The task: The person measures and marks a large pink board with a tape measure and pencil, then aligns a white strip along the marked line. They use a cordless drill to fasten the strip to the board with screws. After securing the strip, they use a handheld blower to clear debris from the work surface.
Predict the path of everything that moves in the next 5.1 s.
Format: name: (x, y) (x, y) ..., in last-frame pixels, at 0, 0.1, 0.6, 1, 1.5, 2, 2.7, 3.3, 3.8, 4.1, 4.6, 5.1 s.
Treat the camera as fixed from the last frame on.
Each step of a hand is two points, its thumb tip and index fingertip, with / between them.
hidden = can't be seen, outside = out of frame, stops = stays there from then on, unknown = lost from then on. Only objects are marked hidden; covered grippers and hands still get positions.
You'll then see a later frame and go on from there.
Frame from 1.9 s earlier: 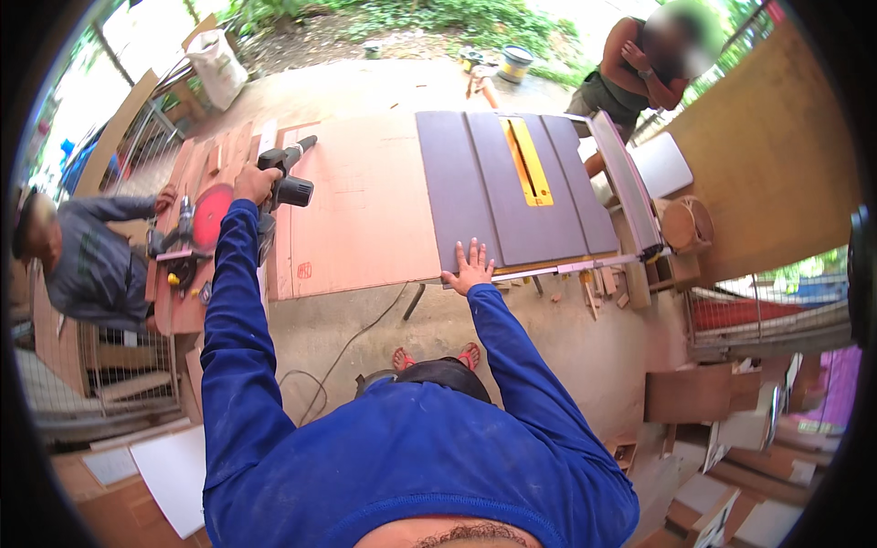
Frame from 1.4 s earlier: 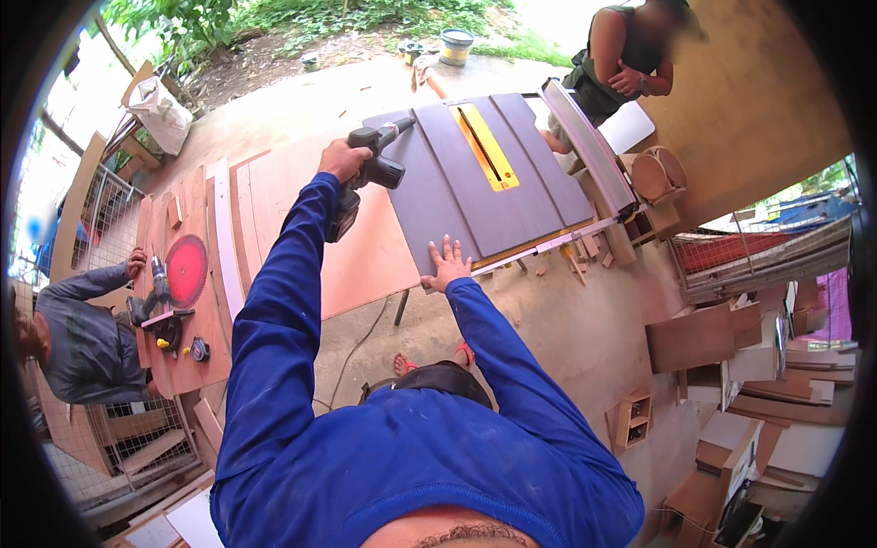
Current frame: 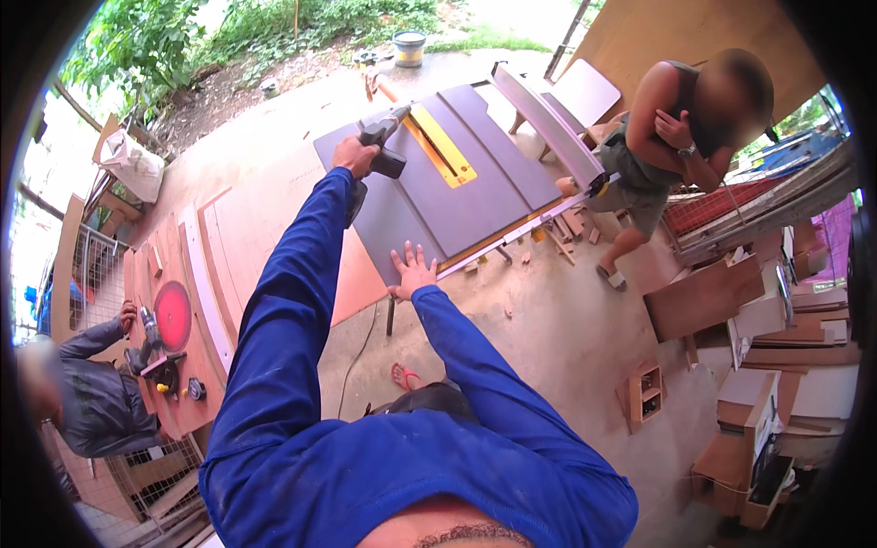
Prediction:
black cordless handheld blower: (378, 134) (367, 158) (367, 316) (371, 377) (391, 437) (333, 451) (281, 429) (256, 398) (271, 415) (283, 412) (294, 422) (295, 454)
left hand: (375, 152)/(370, 149) (364, 178)/(360, 171) (355, 347)/(349, 339) (380, 421)/(365, 417) (418, 486)/(410, 491) (352, 496)/(343, 499) (302, 472)/(300, 478) (274, 431)/(271, 437) (292, 448)/(291, 453) (306, 446)/(305, 453) (321, 455)/(317, 458) (326, 488)/(324, 495)

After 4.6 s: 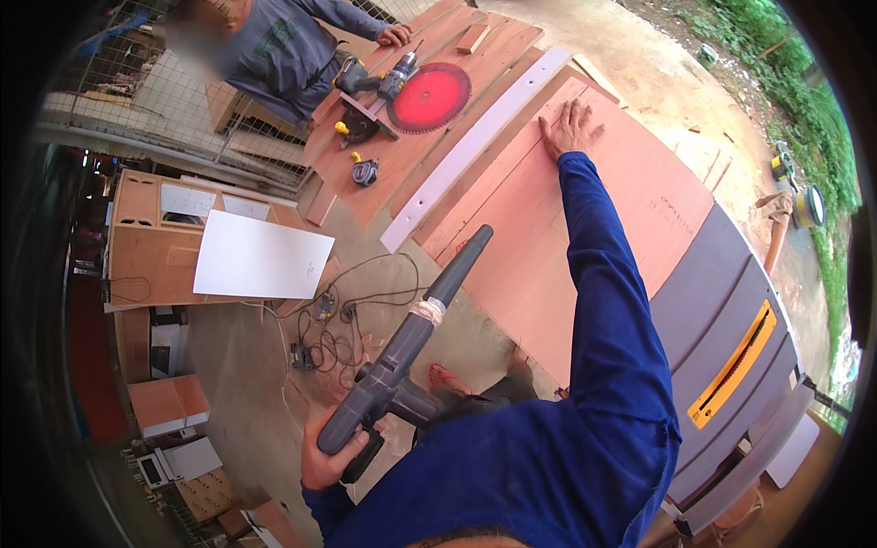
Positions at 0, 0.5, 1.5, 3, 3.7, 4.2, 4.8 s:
black cordless handheld blower: (382, 379) (348, 405) (407, 417) outside (330, 522) (305, 506) (265, 478)
left hand: (362, 438)/(357, 423) (331, 457)/(323, 453) (362, 457)/(355, 447) (471, 497)/(480, 485) (351, 521)/(345, 510) (326, 510)/(325, 503) (288, 487)/(290, 486)
right hand: (541, 121)/(568, 103) (438, 283)/(442, 247) (532, 318)/(538, 287) (669, 420)/(688, 424) (441, 353)/(446, 354) (365, 355)/(374, 361) (314, 350)/(322, 354)

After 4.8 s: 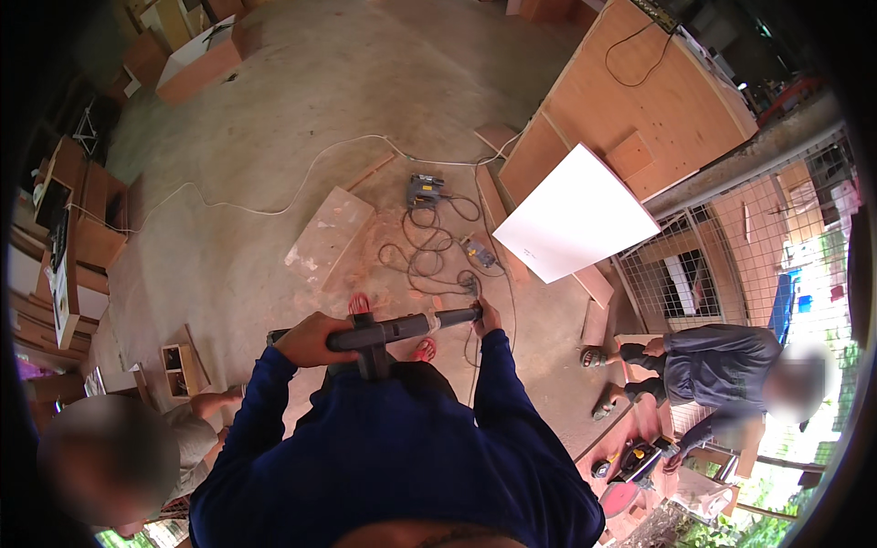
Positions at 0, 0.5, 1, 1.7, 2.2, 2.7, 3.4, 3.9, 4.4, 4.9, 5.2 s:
black cordless handheld blower: (377, 334) (363, 264) (329, 219) (331, 213) (339, 187) (333, 209) stops
left hand: (356, 357)/(349, 343) (335, 266)/(338, 254) (332, 247)/(324, 237) (325, 233)/(315, 219) (347, 208)/(344, 197) (424, 261)/(428, 251) (593, 168)/(603, 157) (563, 298)/(553, 295) (547, 345)/(540, 355) (529, 380)/(533, 384) (449, 420)/(443, 424)
right hand: (483, 295)/(476, 301) (484, 258)/(478, 263) (466, 309)/(467, 319) (433, 421)/(427, 432) (402, 403)/(396, 411) (430, 413)/(424, 413) (465, 402)/(455, 402) (548, 342)/(549, 362) (496, 425)/(490, 429) (409, 425)/(404, 423) (380, 420)/(375, 418)

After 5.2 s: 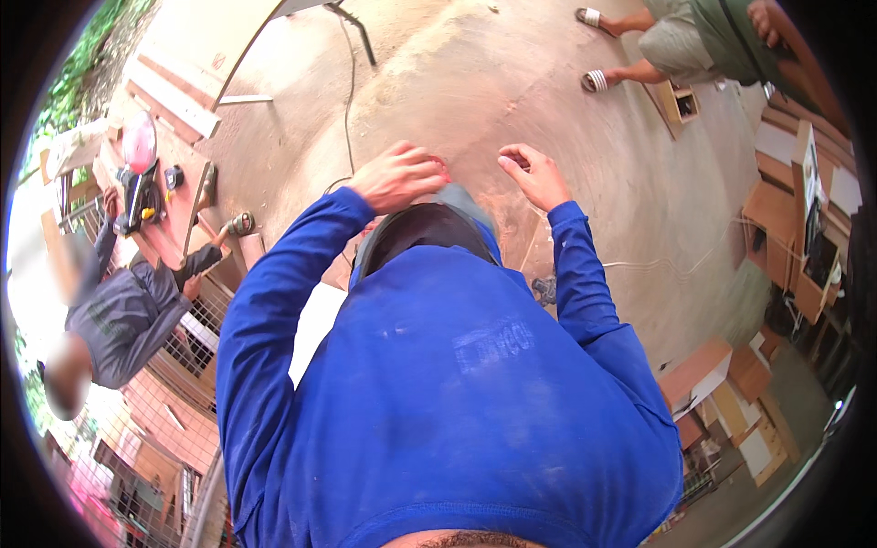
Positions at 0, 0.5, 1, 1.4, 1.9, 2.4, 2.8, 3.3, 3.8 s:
white rectangular laminated board: (315, 326) (315, 326) (315, 326) (315, 326) (277, 400) (242, 383) (196, 419) (202, 164) (287, 106)
left hand: (424, 194)/(430, 188) (430, 197)/(427, 188) (363, 356)/(366, 360) (357, 403)/(351, 417) (333, 387)/(326, 392) (315, 366)/(301, 373) (292, 386)/(274, 387) (179, 437)/(140, 426) (157, 288)/(155, 281)
right hand: (503, 160)/(505, 154) (479, 185)/(479, 174) (411, 226)/(411, 209) (393, 233)/(394, 219) (522, 331)/(532, 326) (531, 371)/(531, 366) (478, 182)/(483, 181) (417, 187)/(411, 204) (506, 95)/(484, 103)

